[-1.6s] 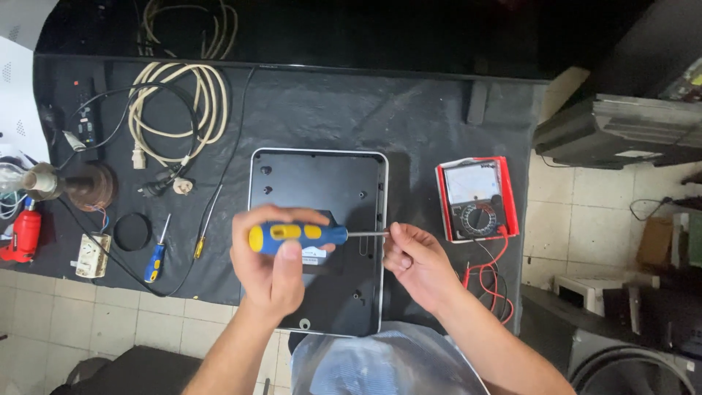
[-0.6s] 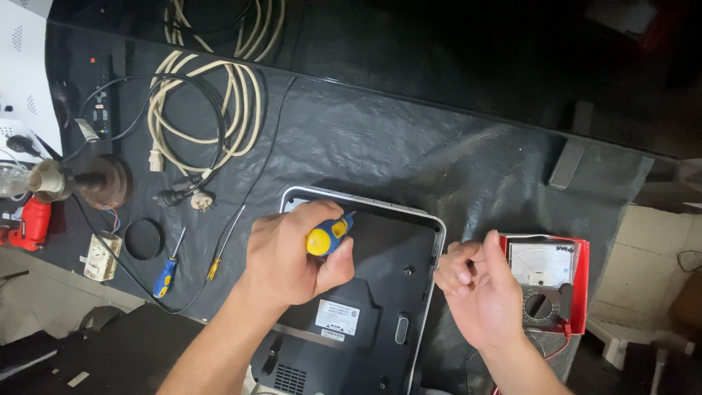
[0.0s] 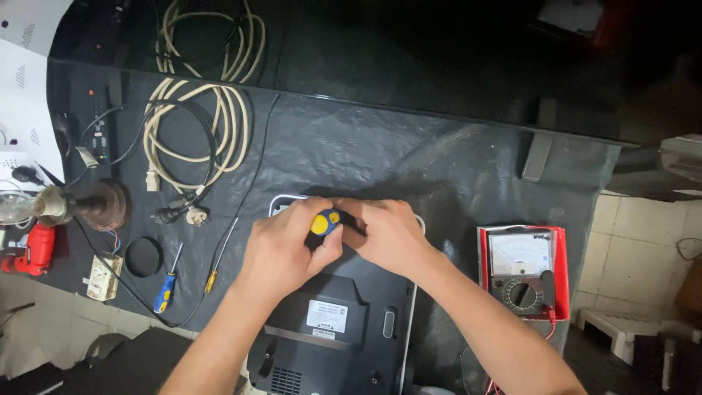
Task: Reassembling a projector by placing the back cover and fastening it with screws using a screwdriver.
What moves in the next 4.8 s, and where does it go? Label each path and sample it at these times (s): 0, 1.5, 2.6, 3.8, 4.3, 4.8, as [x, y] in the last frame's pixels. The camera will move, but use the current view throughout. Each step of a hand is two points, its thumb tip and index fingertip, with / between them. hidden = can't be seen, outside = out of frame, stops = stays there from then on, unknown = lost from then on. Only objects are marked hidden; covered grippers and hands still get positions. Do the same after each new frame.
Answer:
large blue and yellow screwdriver: [328, 221] [331, 210] [336, 217] [335, 213] [330, 208] [326, 202]
left hand: [344, 230]/[328, 206] [331, 221]/[310, 221] stops
right hand: [339, 225]/[335, 209] [331, 222]/[336, 202] [332, 219]/[337, 203] [330, 222]/[337, 200] [342, 214]/[343, 218] [348, 225]/[350, 220]

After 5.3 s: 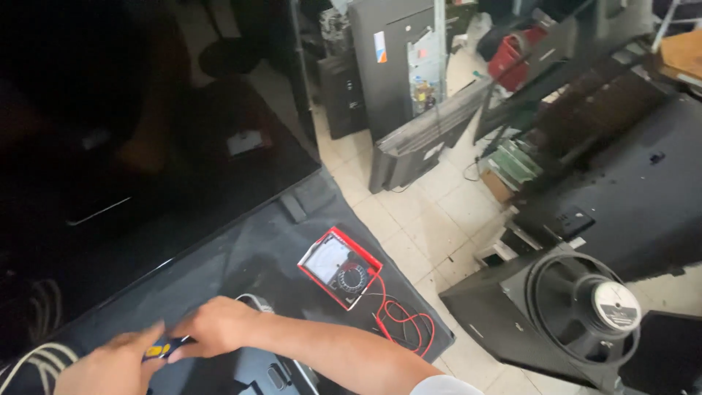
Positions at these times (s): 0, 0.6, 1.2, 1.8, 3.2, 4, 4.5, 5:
large blue and yellow screwdriver: [165, 349] [170, 348] [168, 347] [170, 346] [172, 343] [168, 344] [90, 394] [263, 373]
handful of small black screws: hidden hidden hidden hidden [339, 339] [335, 333] [337, 324] hidden
left hand: [153, 357]/[158, 334] [171, 343]/[126, 347] [159, 340]/[135, 372] [158, 341]/[133, 374] [163, 335]/[136, 365] [150, 350]/[149, 356] outside/[68, 384] [247, 377]/[242, 372]
right hand: [171, 358]/[178, 343] [171, 357]/[166, 346] [173, 359]/[174, 341] [172, 359]/[177, 342] [328, 330]/[315, 327] [328, 320]/[307, 324] [330, 306]/[312, 314] [318, 302]/[297, 322]

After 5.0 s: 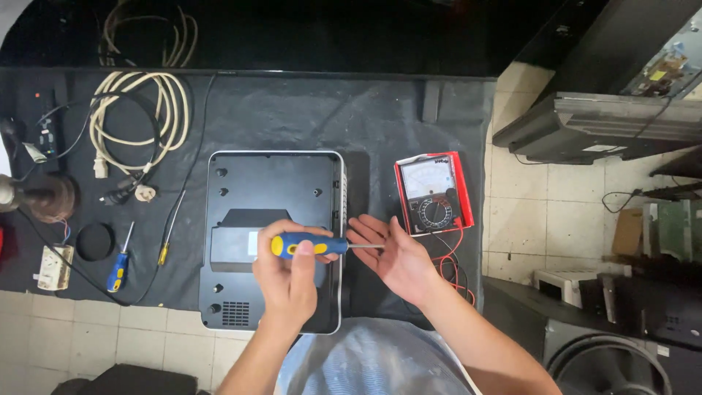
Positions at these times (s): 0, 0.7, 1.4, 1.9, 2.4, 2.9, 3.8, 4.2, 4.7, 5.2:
large blue and yellow screwdriver: [318, 246] [307, 237] [303, 241] [293, 191] [304, 129] [319, 137] [335, 149] [335, 148] [336, 152] [339, 155]
left hand: [305, 240]/[301, 229] [284, 239]/[282, 227] [273, 239]/[275, 228] [274, 182]/[270, 170] [320, 129]/[305, 117] [335, 137]/[321, 129] [319, 153]/[309, 147] [327, 151]/[310, 138] [322, 147]/[309, 152] [322, 143]/[316, 150]
right hand: [393, 217]/[360, 216] [394, 224]/[390, 242] [376, 245]/[360, 247] [387, 215]/[348, 228] [390, 228]/[373, 214] [357, 169]/[355, 152] [327, 160]/[334, 140] [323, 153]/[334, 152] [318, 153]/[339, 155] [321, 152]/[341, 152]

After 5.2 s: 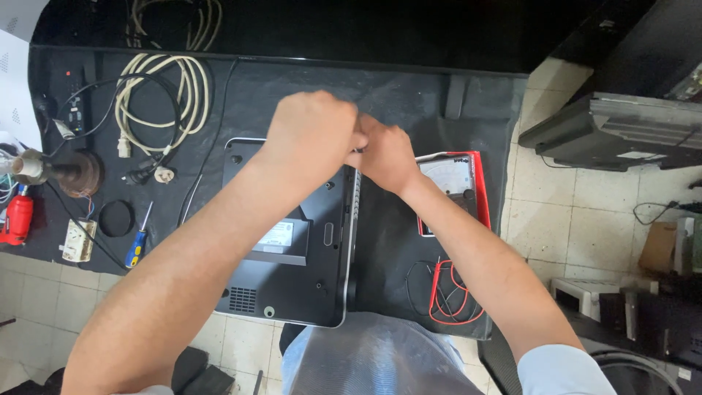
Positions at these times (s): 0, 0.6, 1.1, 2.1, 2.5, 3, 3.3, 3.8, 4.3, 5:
large blue and yellow screwdriver: [356, 148] [357, 144] [357, 143] [354, 146] [353, 147] [355, 148] [356, 143] [329, 141] [273, 138] [220, 293]
left hand: [340, 136]/[333, 143] [352, 134]/[336, 138] [351, 131]/[329, 146] [354, 146]/[330, 151] [352, 144]/[330, 149] [345, 130]/[330, 147] [359, 151]/[329, 147] [353, 126]/[333, 149] [264, 149]/[271, 100] [163, 286]/[197, 272]
right hand: [339, 144]/[359, 146] [341, 143]/[358, 147] [341, 150]/[356, 152] [343, 151]/[350, 149] [341, 151]/[349, 151] [341, 152]/[355, 156] [344, 151]/[351, 147] [398, 173]/[398, 150] [421, 218]/[408, 208] [378, 279]/[371, 284]

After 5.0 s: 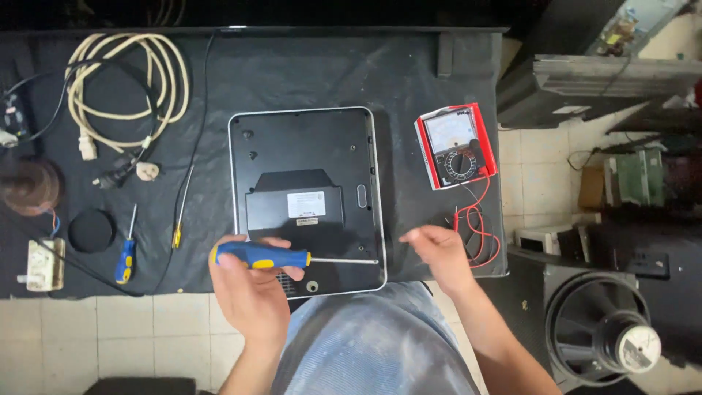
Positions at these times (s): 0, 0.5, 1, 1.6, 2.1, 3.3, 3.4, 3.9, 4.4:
large blue and yellow screwdriver: [283, 258] [357, 281] [368, 284] [358, 228] [372, 209] hidden hidden hidden hidden
left hand: [225, 258]/[249, 242] [338, 289]/[314, 282] [361, 292]/[338, 286] [373, 223]/[354, 210] [392, 206]/[377, 193] [364, 215]/[367, 225] [349, 227]/[364, 219] [337, 225]/[359, 226] [337, 224]/[353, 232]
right hand: [412, 230]/[403, 238] [396, 238]/[401, 236] [390, 251]/[399, 245] [403, 218]/[405, 203] [384, 228]/[378, 200] [369, 207]/[378, 208] [373, 212]/[377, 212] [369, 212]/[374, 206] [361, 210]/[376, 210]

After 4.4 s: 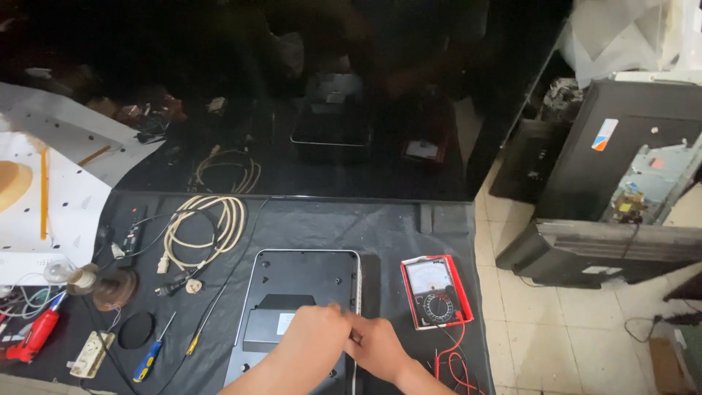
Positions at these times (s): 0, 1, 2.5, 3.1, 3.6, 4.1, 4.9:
left hand: [317, 344]/[329, 353] [328, 343]/[335, 349] [331, 347]/[342, 351] [347, 336]/[336, 340] [341, 330]/[332, 345] [341, 329]/[332, 334] [241, 384]/[244, 367]
right hand: [343, 335]/[356, 338] [352, 339]/[359, 342] [381, 329]/[379, 313] [390, 336]/[385, 320] [400, 331]/[389, 334] [394, 337]/[385, 328] [381, 360]/[373, 364]

